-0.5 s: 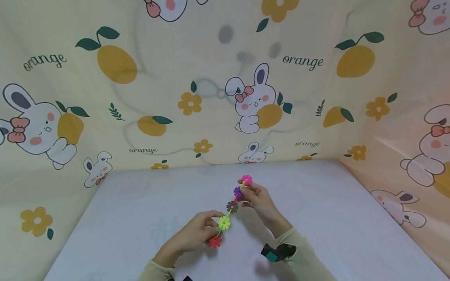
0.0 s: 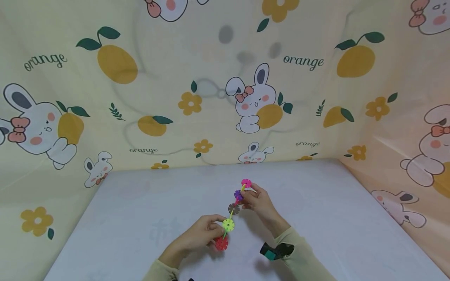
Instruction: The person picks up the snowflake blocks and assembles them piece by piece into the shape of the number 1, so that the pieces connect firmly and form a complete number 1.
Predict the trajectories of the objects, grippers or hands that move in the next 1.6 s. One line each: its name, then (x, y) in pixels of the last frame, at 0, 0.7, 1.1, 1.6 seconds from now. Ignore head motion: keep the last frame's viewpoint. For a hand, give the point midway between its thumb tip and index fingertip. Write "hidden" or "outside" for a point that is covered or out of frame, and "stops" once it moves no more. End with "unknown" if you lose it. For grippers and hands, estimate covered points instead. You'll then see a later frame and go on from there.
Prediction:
chain of colorful snowflake blocks: (233, 209) (231, 221) (230, 225) (229, 227)
right hand: (246, 188) (239, 194) (236, 197) (234, 198)

